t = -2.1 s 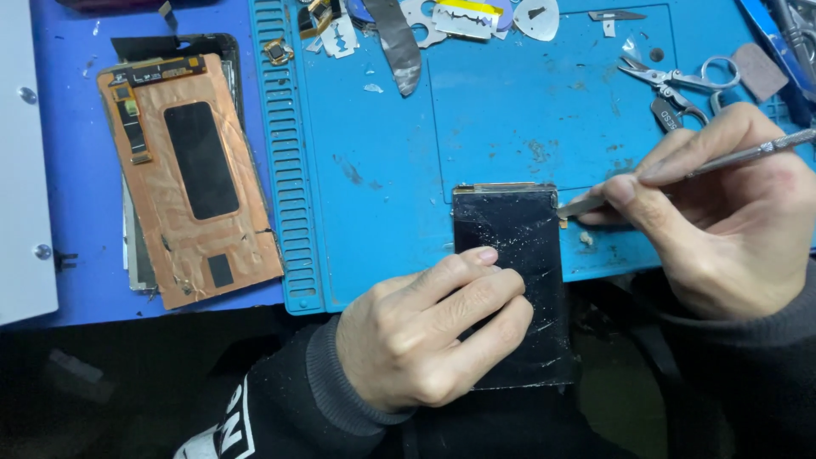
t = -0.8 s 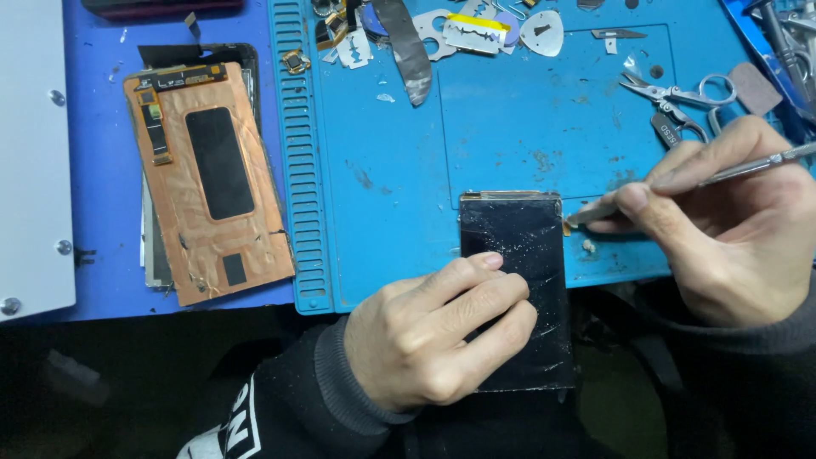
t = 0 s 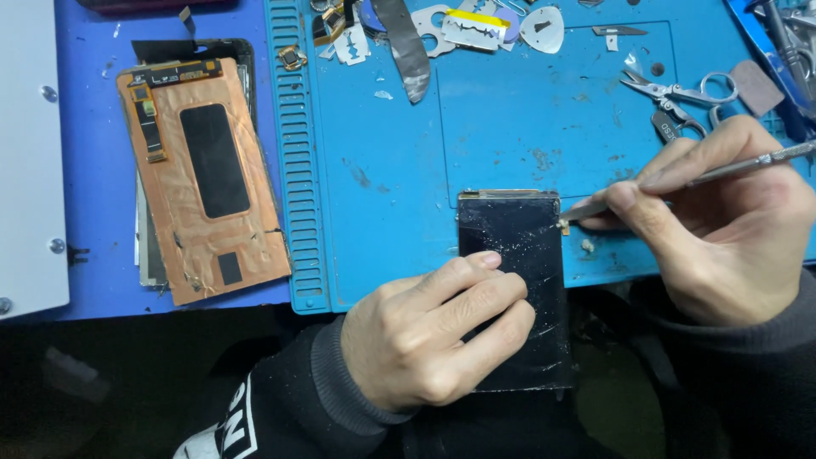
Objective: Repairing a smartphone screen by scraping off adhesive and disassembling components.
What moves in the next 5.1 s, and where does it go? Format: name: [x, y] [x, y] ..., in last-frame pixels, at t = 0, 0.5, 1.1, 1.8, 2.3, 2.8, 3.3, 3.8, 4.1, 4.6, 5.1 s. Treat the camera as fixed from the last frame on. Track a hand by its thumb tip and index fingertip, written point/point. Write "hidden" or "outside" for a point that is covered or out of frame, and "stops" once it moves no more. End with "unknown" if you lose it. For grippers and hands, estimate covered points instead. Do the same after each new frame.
metal scraper tool: [714, 175] [711, 174] [730, 160] [737, 157] [732, 173] [721, 169] [718, 166] [703, 170] [703, 169] [720, 165] [712, 166]
right hand: [617, 194]/[669, 174] [615, 191]/[663, 168] [603, 200]/[639, 192] [605, 194]/[637, 188] [608, 204]/[655, 193] [616, 192]/[662, 175] [623, 189]/[667, 170] [606, 193]/[651, 172] [608, 191]/[653, 169] [629, 180]/[677, 161] [619, 182]/[664, 161]

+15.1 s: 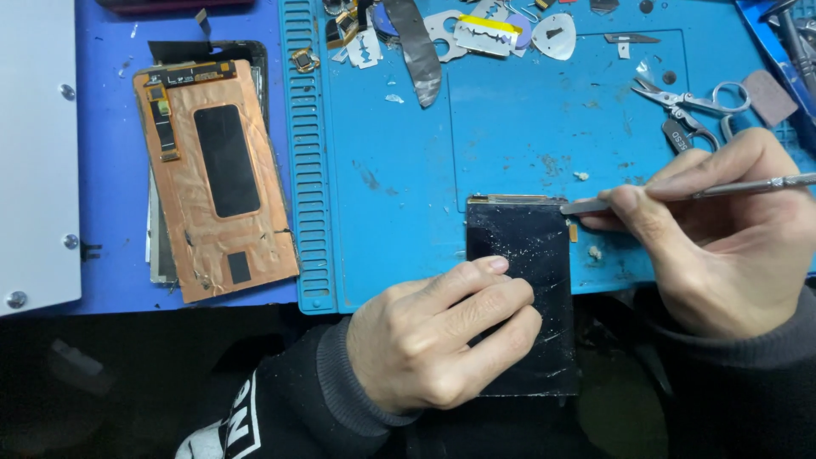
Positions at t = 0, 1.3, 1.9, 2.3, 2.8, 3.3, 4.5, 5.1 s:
right hand: [621, 193]/[677, 180] [624, 195]/[683, 181] [624, 197]/[681, 188] [627, 195]/[682, 185] [624, 194]/[679, 179] [636, 194]/[691, 171] [642, 200]/[693, 178] [624, 201]/[674, 183]

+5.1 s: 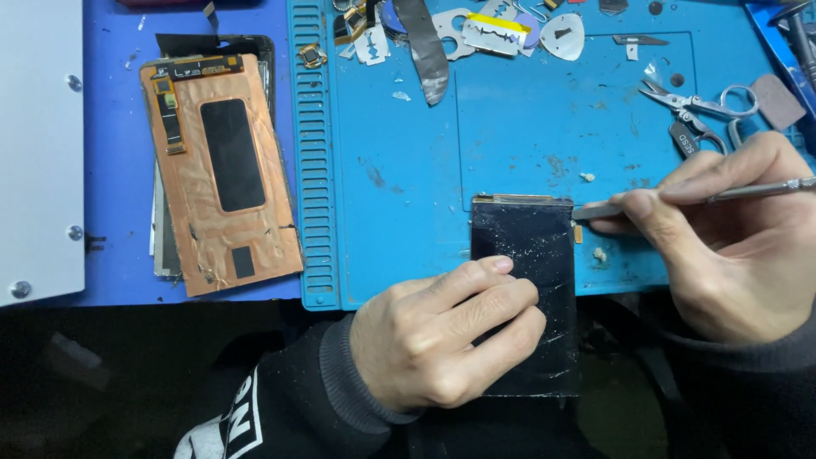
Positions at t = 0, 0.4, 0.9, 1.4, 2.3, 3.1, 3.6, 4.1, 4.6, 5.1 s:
metal scraper tool: [736, 193] [732, 195] [737, 194] [741, 197] [731, 194] [730, 195] [733, 193] [734, 193] [739, 192] [735, 214]
right hand: [635, 201]/[687, 184] [635, 201]/[688, 189] [641, 198]/[694, 174] [650, 197]/[701, 173] [634, 196]/[686, 178] [639, 192]/[692, 174] [638, 192]/[693, 177] [639, 191]/[693, 180] [642, 191]/[700, 182] [670, 202]/[693, 181]

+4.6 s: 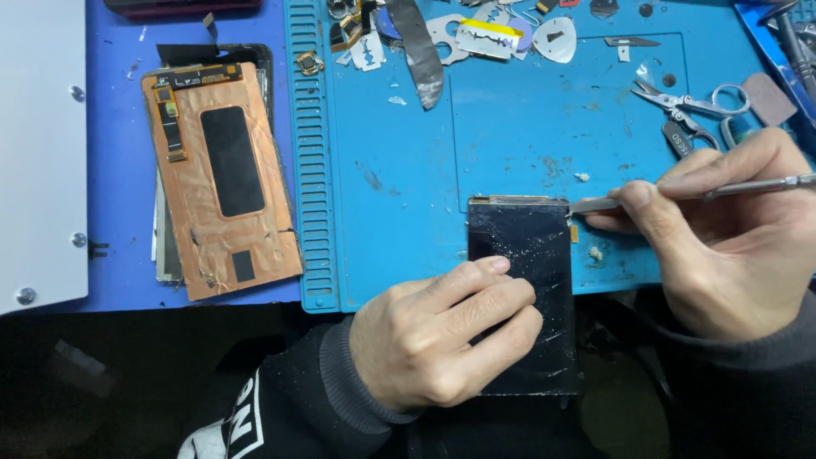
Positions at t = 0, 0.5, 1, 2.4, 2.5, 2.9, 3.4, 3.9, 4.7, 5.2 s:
metal scraper tool: [731, 189] [728, 211] [730, 228] [758, 230] [766, 228] [763, 229] [745, 214] [743, 222] [751, 223] [765, 217]
right hand: [636, 190]/[693, 179] [664, 200]/[686, 179] [626, 214]/[686, 202] [612, 232]/[642, 228] [621, 231]/[659, 235] [616, 228]/[667, 233] [621, 208]/[687, 203] [627, 214]/[689, 212] [638, 222]/[702, 209] [654, 201]/[720, 186]

